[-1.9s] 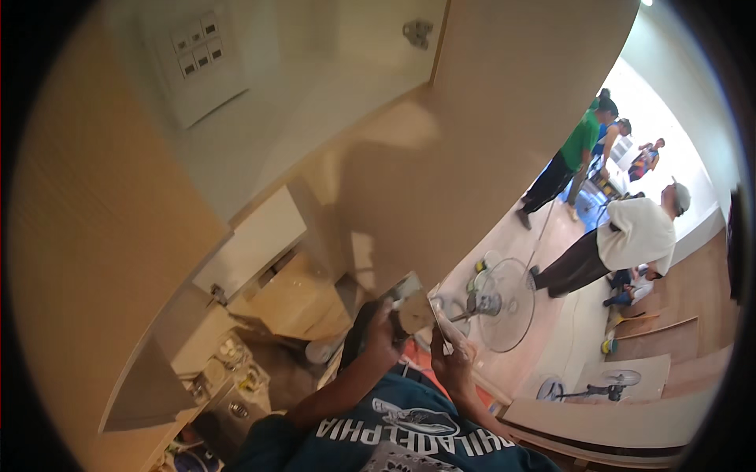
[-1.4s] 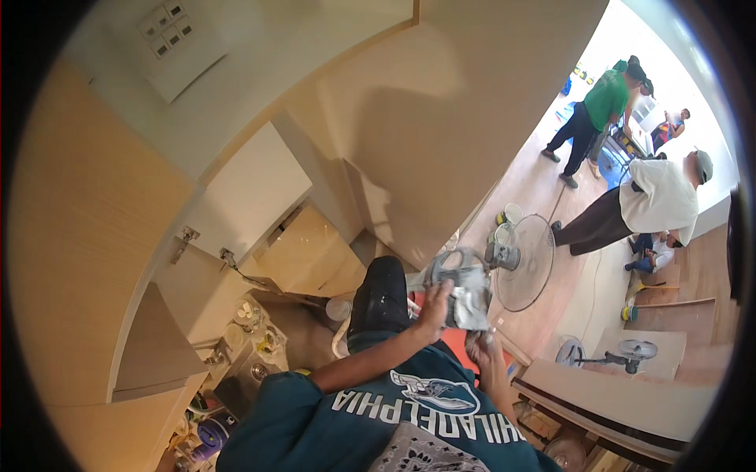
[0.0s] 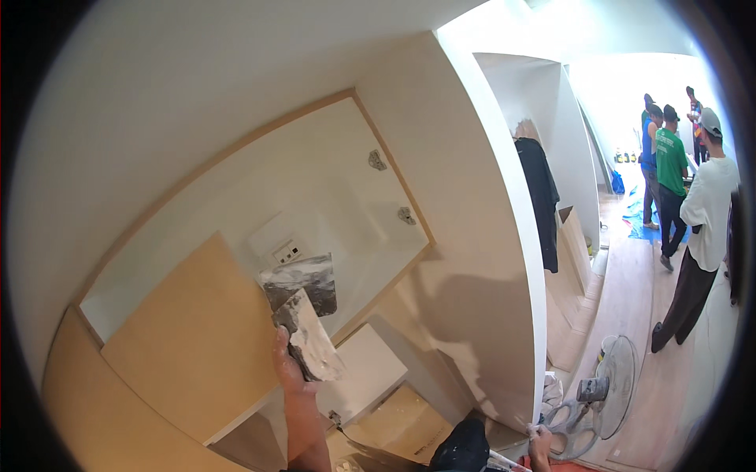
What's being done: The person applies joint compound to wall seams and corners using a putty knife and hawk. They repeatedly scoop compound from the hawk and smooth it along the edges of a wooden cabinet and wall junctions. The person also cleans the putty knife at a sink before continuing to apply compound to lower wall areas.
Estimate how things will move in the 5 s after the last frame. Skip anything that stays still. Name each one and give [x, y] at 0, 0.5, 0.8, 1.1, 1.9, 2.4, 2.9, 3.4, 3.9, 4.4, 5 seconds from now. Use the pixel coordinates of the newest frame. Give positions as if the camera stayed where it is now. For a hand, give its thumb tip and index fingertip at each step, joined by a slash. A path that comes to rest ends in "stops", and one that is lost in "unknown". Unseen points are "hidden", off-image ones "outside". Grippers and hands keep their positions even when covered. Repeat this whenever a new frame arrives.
wide putty blade loaded with white compound: [310, 337] [396, 426] [392, 440] outside outside outside outside outside outside hidden hidden
gray metal putty scraper: [302, 280] [413, 410] [406, 426] outside hidden hidden hidden hidden hidden hidden hidden
paint-spattered step ladder: [503, 463] [503, 463] [503, 463] [503, 463] outside outside outside outside outside hidden hidden
left hand: [281, 332]/[292, 320] [384, 416]/[392, 416] [374, 437]/[385, 433] outside/[395, 470] outside outside outside outside unknown
right hand: [531, 425]/[529, 435] [512, 437]/[511, 445] [522, 435]/[525, 440] [486, 459]/[484, 453] [447, 467]/[451, 457] [454, 450]/[452, 441] [478, 424]/[472, 421] [499, 434]/[497, 429] outside outside outside

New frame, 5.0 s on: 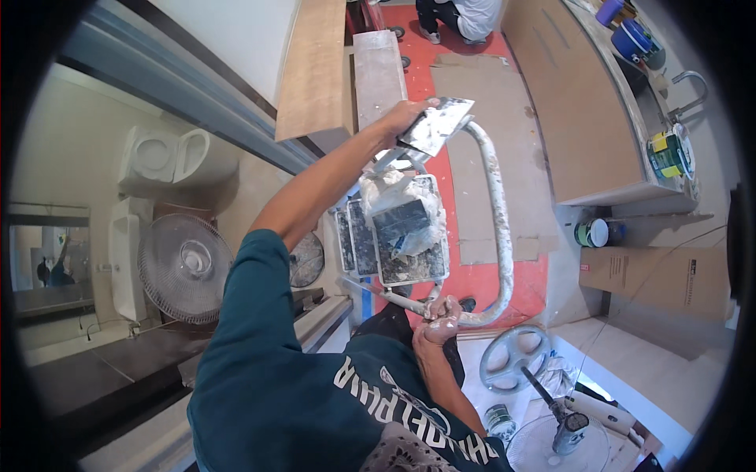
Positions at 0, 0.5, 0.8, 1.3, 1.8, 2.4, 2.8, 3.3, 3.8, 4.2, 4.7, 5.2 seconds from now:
wide putty blade loaded with white compound: [436, 126] [424, 128] [422, 103] [356, 296] [396, 285] [477, 338] [592, 277] [637, 249] [661, 153] [593, 50] [616, 67] [591, 48]
gray metal putty scraper: hidden hidden hidden hidden hidden [494, 319] [594, 266] [661, 244] [659, 267] [677, 177] [652, 140] [654, 192]
green and yellow compound bucket with white handle: [671, 155] [671, 155] [671, 155] [671, 155] [671, 155] [671, 155] [671, 155] [671, 155] [671, 155] [671, 155] [634, 129] [625, 130]
left hand: [436, 103]/[439, 120] [422, 103]/[430, 116] [413, 82]/[422, 94] [343, 288]/[357, 279] [376, 286]/[390, 276] [446, 303]/[475, 299] [585, 249]/[595, 251] [653, 228]/[650, 238] [666, 123]/[667, 136] [583, 32]/[592, 39] [609, 56]/[616, 60] [590, 40]/[597, 46]
right hand: [453, 298]/[445, 310] [423, 290]/[420, 301] [432, 288]/[426, 295] [484, 195]/[475, 197] [466, 196]/[462, 196] [534, 223]/[527, 219] [584, 270]/[582, 261] [662, 271]/[660, 263] [671, 277]/[670, 267] [677, 147]/[677, 144] [647, 115]/[651, 121] [662, 154]/[666, 167]

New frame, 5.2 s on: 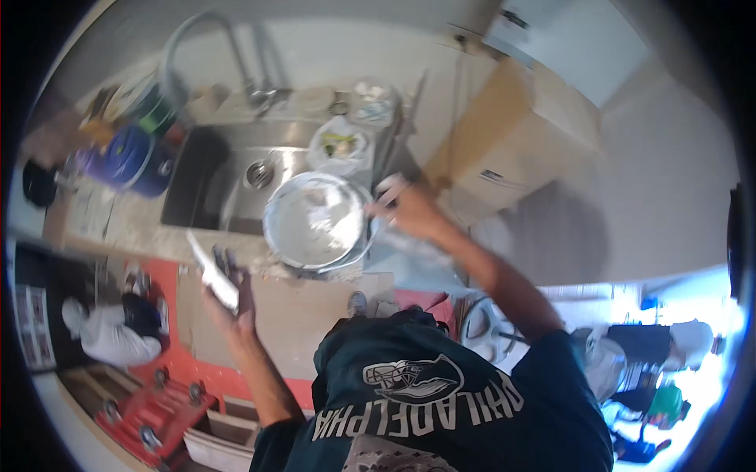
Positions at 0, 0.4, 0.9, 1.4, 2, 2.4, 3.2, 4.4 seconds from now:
wide putty blade loaded with white compound: [214, 274] [204, 254] [293, 248] [447, 269] [449, 293] [404, 229] [433, 248] [392, 259]
gray metal putty scraper: [409, 248] [346, 282] [494, 335] [449, 363] [437, 389] [421, 382] [407, 396] [455, 285]
green and yellow compound bucket with white handle: [317, 223] [298, 220] [436, 249] [459, 335] [426, 373] [422, 374] stops
left hand: [203, 274]/[209, 256] [203, 254]/[209, 241] [281, 236]/[303, 219] [448, 244]/[453, 254] [461, 277]/[458, 281] [402, 225]/[408, 228] [441, 234]/[442, 237] [391, 241]/[389, 241]
right hand: [367, 207]/[379, 188] [333, 215]/[336, 216] [496, 258]/[474, 264] [469, 340]/[466, 342] [445, 386]/[444, 384] [435, 382]/[432, 379] [422, 392]/[412, 398] [458, 291]/[457, 285]

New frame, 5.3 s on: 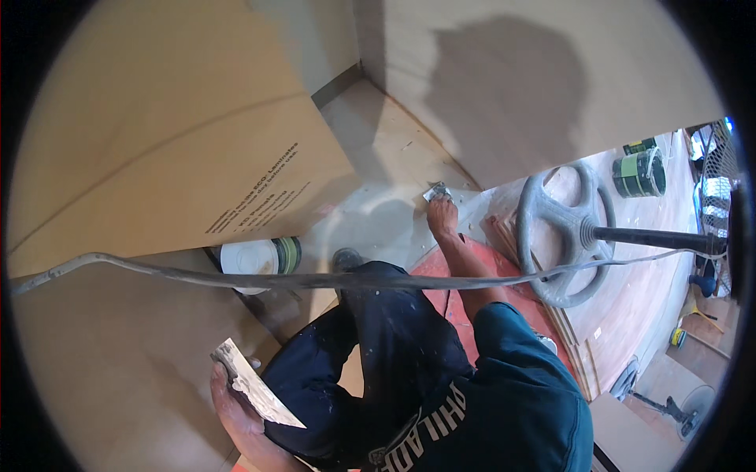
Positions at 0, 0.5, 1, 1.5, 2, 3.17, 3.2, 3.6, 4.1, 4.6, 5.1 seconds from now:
wide putty blade loaded with white compound: [256, 385] [345, 284] [431, 228] [301, 288] [315, 237] [255, 304] [256, 301] [323, 275] [396, 211] [375, 203] [404, 189]
gray metal putty scraper: [438, 195] [472, 205] [465, 247] [452, 211] [364, 241] [476, 184] [477, 185] [465, 200] [516, 56] [524, 117] [517, 115]
left hand: [212, 367]/[227, 353] [301, 277]/[318, 261] [398, 221]/[415, 205] [255, 262]/[278, 241] [270, 239]/[279, 221] [210, 287]/[214, 267] [211, 286]/[216, 266] [278, 241]/[295, 228] [356, 164]/[368, 164] [333, 163]/[348, 163] [368, 146]/[381, 150]
right hand: [435, 205]/[438, 201] [471, 214]/[472, 204] [470, 235]/[466, 238] [458, 213]/[455, 206] [385, 277]/[371, 248] [479, 197]/[480, 200] [479, 197]/[481, 198] [473, 208]/[470, 204] [515, 93]/[511, 50] [515, 141]/[505, 111] [516, 144]/[507, 114]

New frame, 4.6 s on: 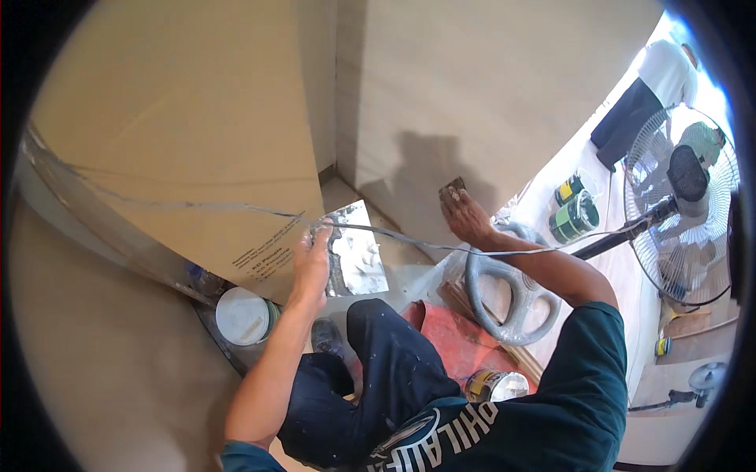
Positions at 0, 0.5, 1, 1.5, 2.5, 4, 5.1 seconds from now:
wide putty blade loaded with white compound: [352, 251] [370, 243] [350, 237] [372, 212] [325, 276] [311, 287] [319, 323]
gray metal putty scraper: [454, 192] [450, 193] [437, 207] [458, 129] [426, 284] [428, 282] [372, 210]
left hand: [326, 223]/[334, 226] [348, 213]/[355, 219] [326, 210]/[335, 215] [346, 190]/[357, 192] [299, 245]/[310, 247] [284, 254]/[297, 255] [296, 308]/[309, 308]
right hand: [449, 212]/[439, 191] [452, 215]/[443, 194] [444, 211]/[447, 202] [443, 149]/[433, 129] [431, 286]/[430, 282] [433, 274]/[434, 270] [376, 214]/[374, 208]

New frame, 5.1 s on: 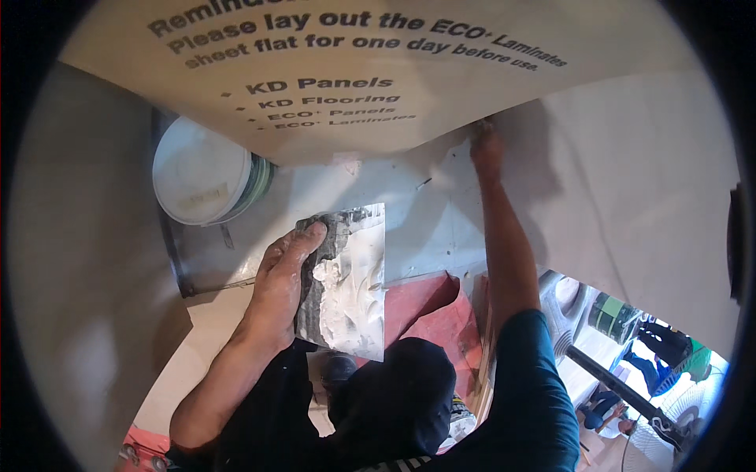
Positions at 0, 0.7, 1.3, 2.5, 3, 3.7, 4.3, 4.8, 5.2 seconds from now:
wide putty blade loaded with white compound: [343, 281] [342, 281] [340, 274] [339, 278] [336, 266] [323, 266] [333, 258] [331, 268] [328, 267]
gray metal putty scraper: [482, 126] [491, 130] [498, 133] hidden [505, 145] [514, 215] [504, 169] [498, 149] [505, 198]
left hand: [316, 225]/[338, 231] [309, 226]/[336, 233] [308, 221]/[336, 224] [301, 225]/[337, 222] [281, 216]/[312, 204] [267, 212]/[297, 202] [279, 207]/[309, 198] [279, 218]/[310, 211] [273, 222]/[301, 213]
right hand: [482, 134]/[486, 127] [494, 112]/[498, 102] [504, 135]/[507, 128] [500, 119]/[506, 106] [511, 144]/[508, 128] [507, 225]/[512, 216] [502, 171]/[503, 168] [497, 144]/[504, 143] [496, 203]/[499, 200]

